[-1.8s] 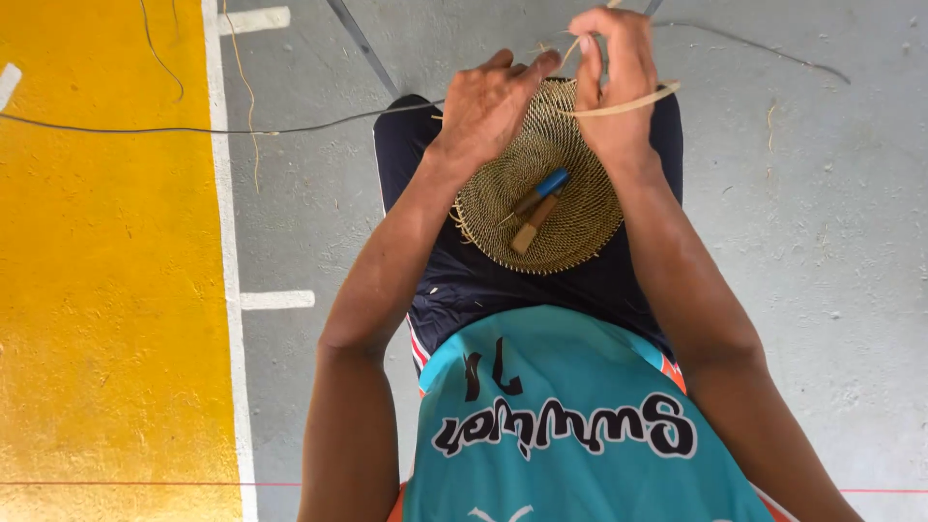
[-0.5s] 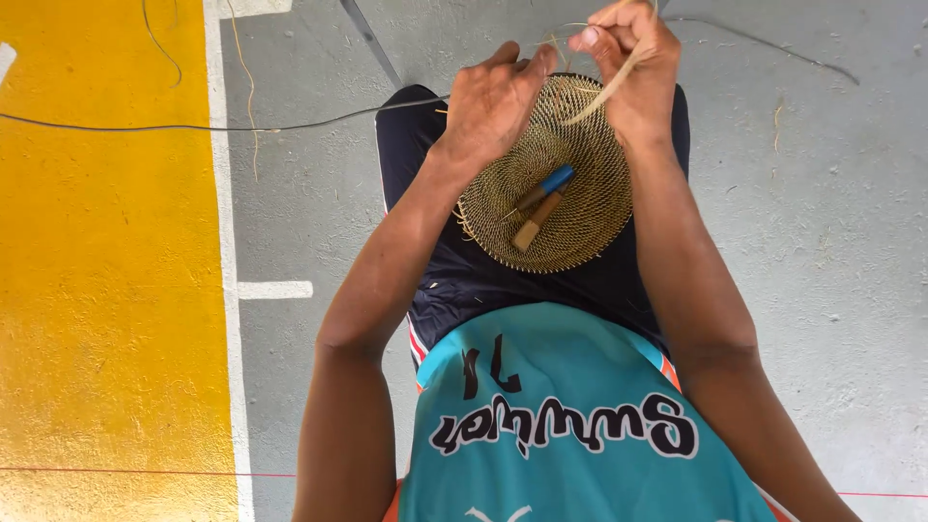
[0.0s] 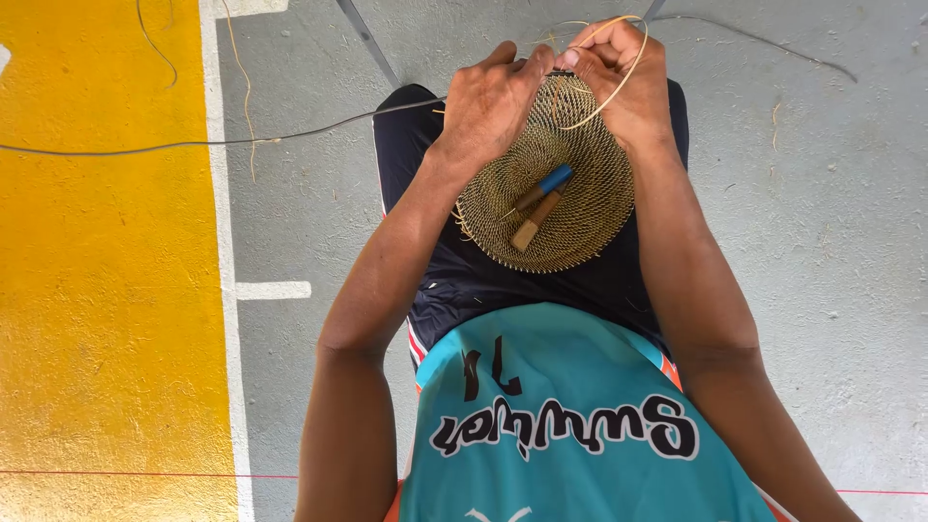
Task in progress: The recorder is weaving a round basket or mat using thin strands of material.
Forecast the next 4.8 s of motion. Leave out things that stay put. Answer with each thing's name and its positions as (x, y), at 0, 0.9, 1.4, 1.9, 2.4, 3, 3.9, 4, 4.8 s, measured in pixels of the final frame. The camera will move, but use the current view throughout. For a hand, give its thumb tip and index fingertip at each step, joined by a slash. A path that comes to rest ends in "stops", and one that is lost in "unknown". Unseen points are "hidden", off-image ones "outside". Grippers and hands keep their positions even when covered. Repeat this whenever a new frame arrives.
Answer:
pale weaving strand: (638, 55) (635, 39) (610, 72) (548, 85) (560, 78) (676, 127) (564, 18) (553, 22) (517, 151)
long dark strand: (225, 142) (224, 126) (228, 131) (220, 127) (240, 139) (243, 155) (229, 139) (219, 122) (216, 135)
left hand: (532, 72)/(539, 52) (528, 73)/(540, 51) (529, 73)/(535, 49) (534, 62)/(524, 48) (531, 68)/(522, 61) (523, 78)/(530, 59) (525, 70)/(537, 52) (521, 69)/(540, 47) (521, 92)/(531, 72)
right hand: (566, 52)/(571, 47) (565, 56)/(560, 56) (554, 65)/(558, 55) (535, 161)/(519, 159) (508, 177)/(503, 168) (539, 110)/(552, 95) (542, 81)/(549, 81) (533, 104)/(541, 110) (506, 64)/(499, 46)

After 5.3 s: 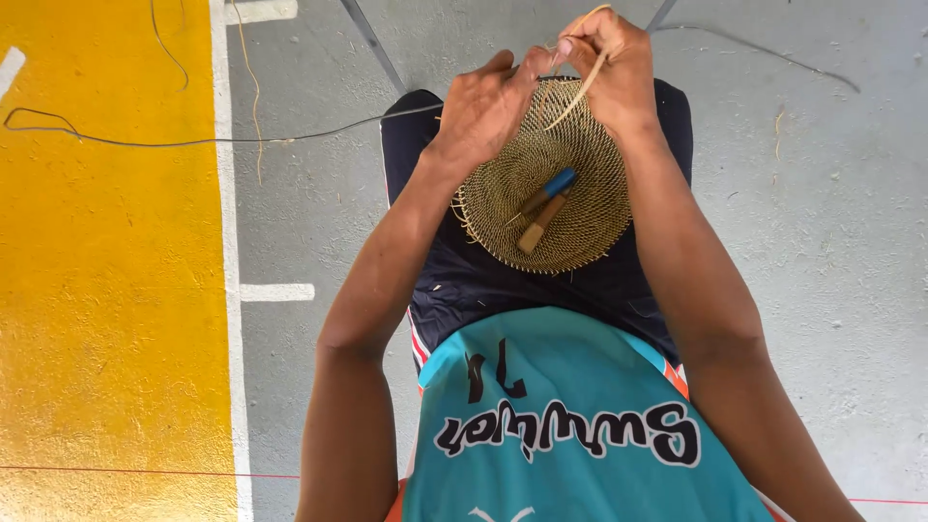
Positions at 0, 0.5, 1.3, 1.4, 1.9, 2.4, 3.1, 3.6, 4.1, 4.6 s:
pale weaving strand: (594, 70) (595, 57) (498, 129) (572, 100) (495, 117) (642, 91) (585, 31) (605, 27) (585, 39) (503, 146)
long dark strand: (225, 141) (225, 143) (237, 137) (238, 153) (234, 130) (230, 109) (252, 116) (256, 136) (238, 126) (228, 121)
left hand: (520, 80)/(541, 53) (529, 80)/(536, 60) (521, 81)/(515, 62) (527, 78)/(517, 72) (520, 82)/(515, 79) (535, 81)/(531, 74) (539, 81)/(547, 64) (526, 89)/(551, 64) (531, 97)/(554, 59) (517, 103)/(520, 98)
right hand: (557, 40)/(569, 41) (552, 49)/(559, 51) (528, 178)/(519, 185) (508, 191)/(507, 180) (503, 216)/(491, 208) (567, 108)/(572, 81) (587, 51)/(586, 53) (552, 94)/(560, 93) (539, 115)/(536, 112) (523, 57)/(517, 35)

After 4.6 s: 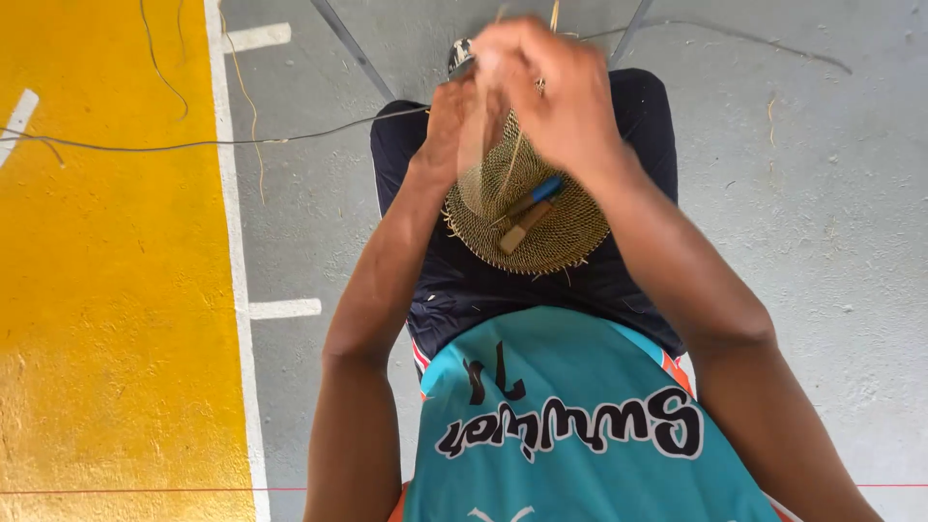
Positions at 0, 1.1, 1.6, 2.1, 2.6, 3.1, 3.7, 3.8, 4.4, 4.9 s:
pale weaving strand: (476, 145) (595, 74) (581, 72) (560, 66) (503, 163) (517, 96) (534, 39) (545, 26) (568, 77) (488, 154)
long dark strand: (218, 141) (238, 152) (224, 146) (218, 149) (221, 161) (233, 157) (233, 170) (215, 167) (224, 165) (251, 171)
left hand: (499, 102)/(501, 97) (505, 87)/(509, 71) (506, 87)/(512, 66) (502, 86)/(505, 69) (497, 85)/(498, 75) (505, 87)/(497, 83) (500, 84)/(496, 80) (498, 87)/(495, 80) (499, 87)/(492, 83) (492, 84)/(487, 84)
right hand: (487, 56)/(479, 35) (538, 49)/(547, 46) (527, 66)/(533, 45) (537, 73)/(544, 28) (486, 201)/(474, 197) (508, 162)/(502, 151) (511, 113)/(515, 99) (522, 92)/(526, 85) (509, 145)/(515, 147) (452, 273)/(433, 260)

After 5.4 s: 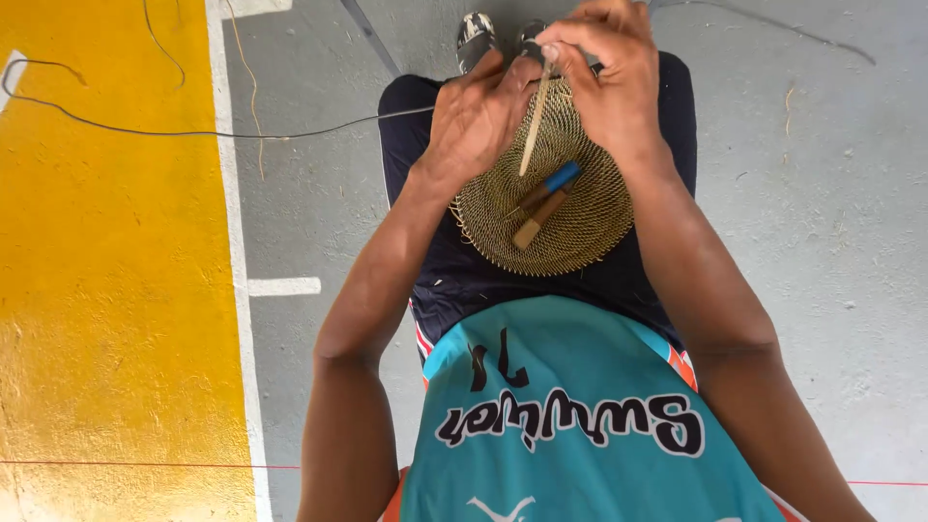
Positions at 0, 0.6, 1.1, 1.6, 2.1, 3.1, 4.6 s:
pale weaving strand: (538, 112) (596, 81) (568, 65) (551, 105) (501, 160) (784, 137) (594, 12)
long dark strand: (218, 133) (223, 144) (223, 161) (245, 168) (230, 155) (232, 196) (233, 115)
left hand: (529, 84)/(530, 68) (529, 87)/(527, 78) (532, 87)/(530, 71) (519, 72)/(510, 72) (522, 81)/(507, 78) (536, 114)/(498, 103) (523, 79)/(558, 56)
right hand: (551, 49)/(551, 40) (549, 55)/(558, 44) (556, 68)/(565, 24) (510, 197)/(505, 182) (485, 234)/(491, 239) (583, 104)/(600, 98) (589, 62)/(589, 56)

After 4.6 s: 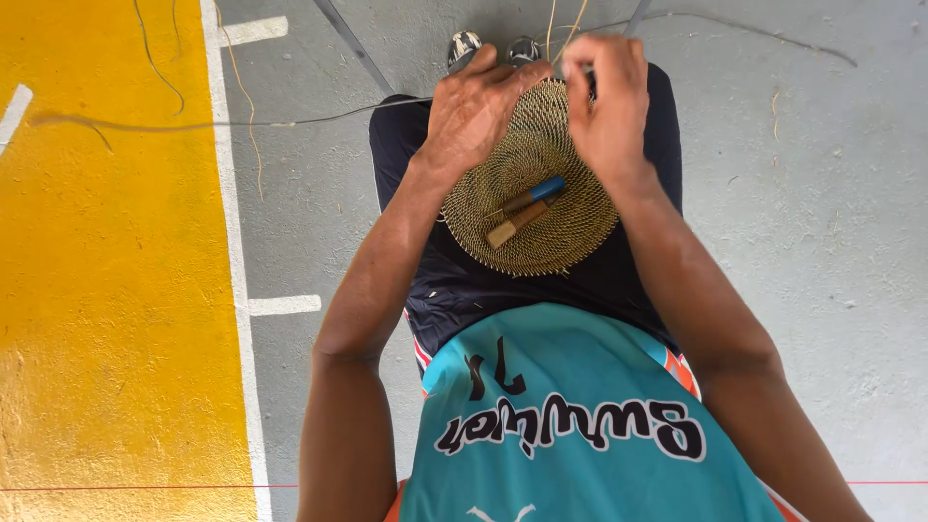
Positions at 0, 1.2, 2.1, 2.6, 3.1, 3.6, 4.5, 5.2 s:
pale weaving strand: (577, 22) (573, 65) (545, 66) (519, 94) (499, 140) (467, 121) (533, 26) (492, 165)
long dark strand: (229, 123) (236, 156) (218, 147) (224, 152) (239, 158) (231, 151) (213, 144) (229, 137)
left hand: (511, 86)/(544, 64) (513, 86)/(515, 68) (507, 86)/(512, 72) (503, 73)/(491, 76) (502, 73)/(490, 76) (502, 78)/(491, 77) (507, 94)/(534, 68) (498, 79)/(520, 57)
right hand: (574, 69)/(573, 63) (542, 48)/(546, 42) (542, 63)/(539, 52) (508, 160)/(510, 164) (486, 208)/(480, 192) (494, 202)/(481, 187) (539, 41)/(544, 35) (457, 275)/(452, 264)

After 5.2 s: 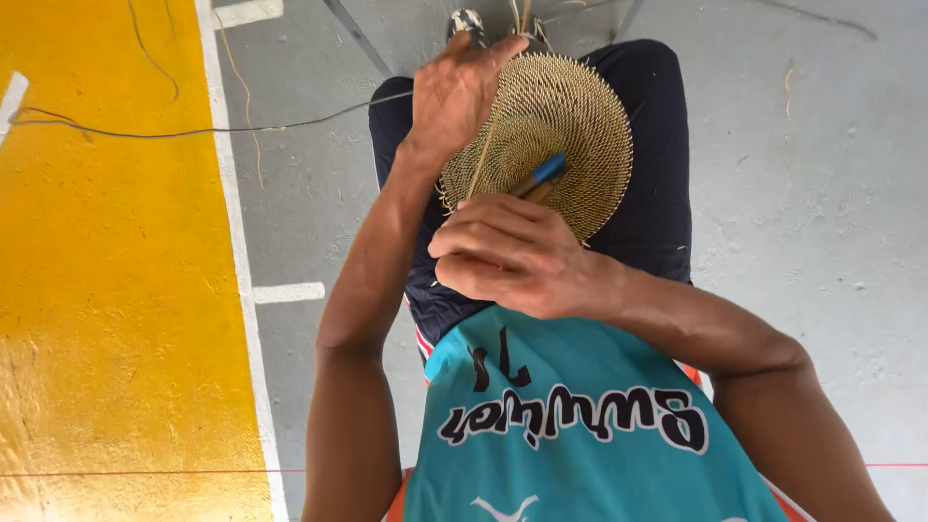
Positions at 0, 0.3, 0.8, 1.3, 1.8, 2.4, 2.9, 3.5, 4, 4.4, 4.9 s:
round woven basket: (538, 152) (532, 173) (531, 165) (532, 166) (533, 166) (533, 164) (533, 160) (537, 161) (530, 165) (534, 170) (533, 173)
pale weaving strand: (484, 152) (511, 76) (553, 60) (551, 60) (550, 60) (547, 61) (542, 29) (514, 48) (570, 70) (665, 101) (663, 63)
long dark strand: (218, 130) (216, 154) (232, 144) (232, 138) (222, 134) (221, 132) (215, 137) (237, 154) (212, 120) (256, 32) (210, 123)
left hand: (493, 61)/(515, 38) (501, 80)/(517, 61) (508, 70)/(511, 38) (509, 69)/(514, 43) (508, 69)/(509, 46) (510, 68)/(509, 48) (504, 64)/(507, 51) (502, 67)/(496, 67) (504, 67)/(499, 60) (526, 83)/(514, 47) (515, 87)/(466, 66)
right hand: (452, 267)/(446, 256) (511, 10)/outside (522, 33)/(529, 26) (522, 40)/(527, 34) (523, 40)/(530, 30) (522, 42)/(528, 30) (549, 67)/(550, 46) (510, 131)/(500, 125) (538, 136)/(530, 117) (556, 70)/(568, 64) (560, 80)/(567, 72)

